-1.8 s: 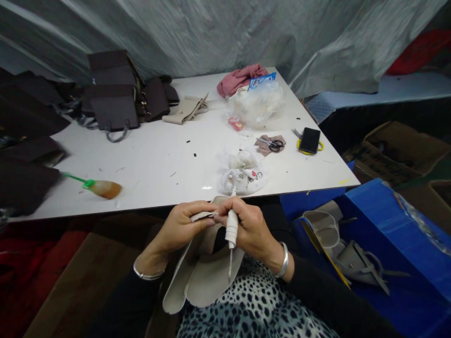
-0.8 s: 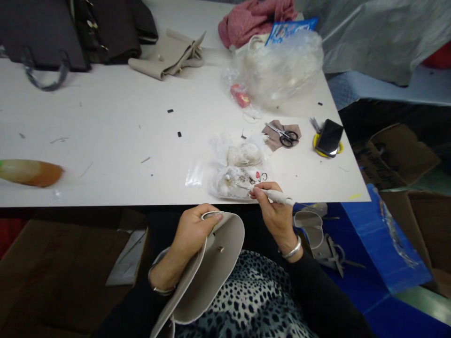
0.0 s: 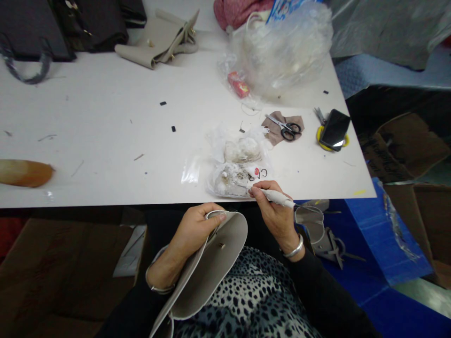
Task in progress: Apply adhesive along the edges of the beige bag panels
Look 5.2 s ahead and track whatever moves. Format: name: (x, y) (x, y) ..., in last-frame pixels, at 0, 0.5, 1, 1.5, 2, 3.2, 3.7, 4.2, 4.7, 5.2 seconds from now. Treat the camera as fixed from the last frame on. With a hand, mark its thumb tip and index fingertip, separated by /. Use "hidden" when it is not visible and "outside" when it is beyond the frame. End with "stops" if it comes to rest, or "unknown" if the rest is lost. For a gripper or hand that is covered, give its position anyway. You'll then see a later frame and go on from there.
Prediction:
white glue applicator tool: (276, 197) (286, 200) (268, 201) (261, 208) (287, 195) (254, 200) (251, 197) (263, 202) (266, 275) (200, 313)
beige leather bag: (206, 268) (204, 273) (205, 280) (206, 282) (202, 276) (188, 284) (192, 283) (195, 294) (143, 327) outside
left hand: (227, 216)/(226, 218) (228, 218)/(226, 219) (231, 223)/(230, 224) (234, 231)/(234, 234) (218, 217)/(217, 219) (210, 217)/(205, 216) (214, 217)/(208, 215) (213, 228)/(207, 228) (111, 257)/(107, 254) unknown
right hand: (254, 189)/(253, 191) (260, 190)/(258, 191) (247, 204)/(245, 208) (240, 216)/(242, 222) (265, 188)/(261, 194) (226, 205)/(226, 208) (227, 201)/(227, 204) (238, 203)/(237, 209) (230, 267)/(243, 252) outside/(189, 305)

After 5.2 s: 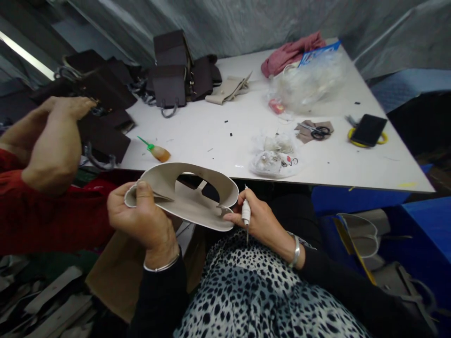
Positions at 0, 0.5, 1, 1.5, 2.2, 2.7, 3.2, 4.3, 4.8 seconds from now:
white glue applicator tool: (246, 211) (247, 209) (244, 217) (255, 207) (257, 203) (259, 201) (258, 201) (280, 181) (306, 167)
beige leather bag: (185, 195) (207, 200) (204, 207) (202, 211) (205, 211) (207, 212) (209, 228) (189, 220) (232, 210)
left hand: (147, 185)/(138, 188) (181, 199)/(175, 203) (175, 209)/(171, 211) (168, 215)/(159, 205) (167, 215)/(159, 205) (169, 217)/(166, 209) (99, 246)/(147, 219) (206, 165)/(202, 165) (263, 174)/(262, 177)
right hand: (224, 217)/(240, 208) (230, 217)/(245, 202) (237, 222)/(239, 215) (235, 208)/(247, 205) (237, 203)/(249, 201) (240, 200)/(250, 198) (239, 198)/(250, 197) (265, 167)/(258, 162) (286, 161)/(289, 163)

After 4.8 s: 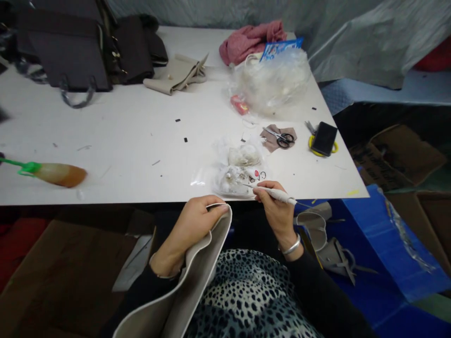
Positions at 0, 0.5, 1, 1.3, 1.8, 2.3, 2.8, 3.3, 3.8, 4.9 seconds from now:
white glue applicator tool: (278, 195) (270, 190) (281, 189) (274, 195) (272, 192) (279, 179) (273, 187) (278, 190) (261, 186) (301, 225)
beige leather bag: (189, 282) (196, 273) (194, 278) (199, 280) (204, 279) (202, 277) (178, 272) (173, 277) (180, 284) (182, 306)
left hand: (230, 208)/(229, 212) (233, 208)/(235, 213) (235, 211)/(235, 215) (238, 214)/(239, 217) (241, 216)/(239, 220) (240, 218)/(239, 221) (220, 201)/(215, 206) (219, 204)/(214, 207) (227, 212)/(222, 213) (238, 221)/(231, 221)
right hand: (255, 188)/(259, 188) (252, 184)/(252, 186) (258, 186)/(256, 191) (254, 194)/(253, 201) (251, 195)/(251, 202) (257, 180)/(255, 190) (254, 181)/(253, 184) (254, 183)/(252, 188) (239, 190)/(240, 200) (272, 213)/(266, 206)

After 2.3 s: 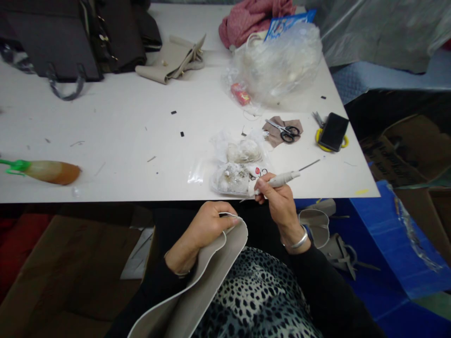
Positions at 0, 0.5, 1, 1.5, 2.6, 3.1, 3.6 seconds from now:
white glue applicator tool: (282, 179) (275, 188) (280, 192) (261, 188) (305, 234) (329, 273) (338, 293)
beige leather bag: (197, 284) (171, 279) (165, 285) (172, 294) (173, 318) (177, 335) (188, 306)
left hand: (238, 220)/(237, 223) (217, 202)/(212, 207) (215, 206)/(211, 208) (224, 215)/(219, 215) (235, 226)/(228, 224) (250, 234)/(243, 230) (254, 229)/(250, 224)
right hand: (256, 181)/(255, 190) (254, 181)/(253, 183) (254, 184)/(251, 189) (236, 193)/(238, 202) (273, 220)/(266, 212) (309, 244)/(290, 231) (317, 261)/(300, 248)

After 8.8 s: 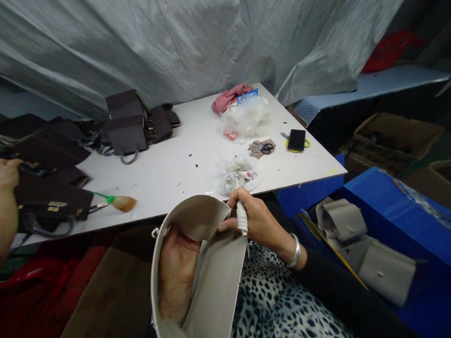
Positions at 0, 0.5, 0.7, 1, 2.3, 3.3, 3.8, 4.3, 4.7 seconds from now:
white glue applicator tool: (242, 218) (250, 212) (245, 214) (230, 224) (260, 180) (253, 179) (255, 179) (255, 182) (247, 179)
beige leather bag: (201, 272) (189, 282) (187, 280) (166, 296) (208, 245) (211, 241) (212, 243) (214, 244) (216, 245)
left hand: (183, 217)/(189, 203) (179, 236)/(177, 230) unknown
right hand: (217, 225)/(233, 211) (220, 220)/(235, 211) (218, 218)/(231, 213) (203, 228)/(217, 222) (247, 177)/(245, 178) (240, 178)/(241, 181) (242, 181)/(242, 188) (241, 186)/(242, 194) (235, 185)/(239, 195)

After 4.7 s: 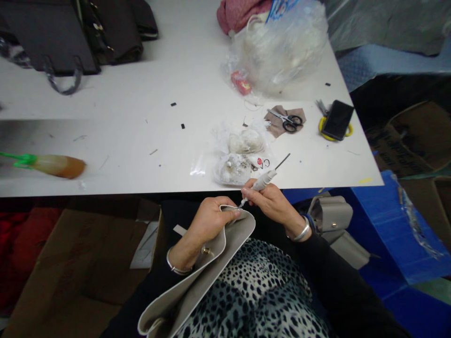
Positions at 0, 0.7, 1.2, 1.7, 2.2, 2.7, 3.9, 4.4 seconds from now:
white glue applicator tool: (262, 181) (278, 174) (272, 179) (268, 183) (260, 187) (273, 231) (271, 244) (240, 251)
beige leather bag: (201, 272) (190, 268) (189, 271) (191, 275) (192, 276) (193, 281) outside hidden
left hand: (241, 213)/(239, 214) (227, 204)/(222, 204) (226, 209)/(220, 209) (229, 214)/(224, 214) (231, 215)/(226, 214) (232, 219)/(227, 218) (109, 269)/(113, 243) unknown
right hand: (243, 189)/(244, 201) (258, 166)/(256, 170) (253, 173)/(250, 176) (247, 186)/(244, 195) (238, 194)/(238, 201) (242, 229)/(241, 231) (235, 238)/(240, 228) (203, 259)/(223, 228)

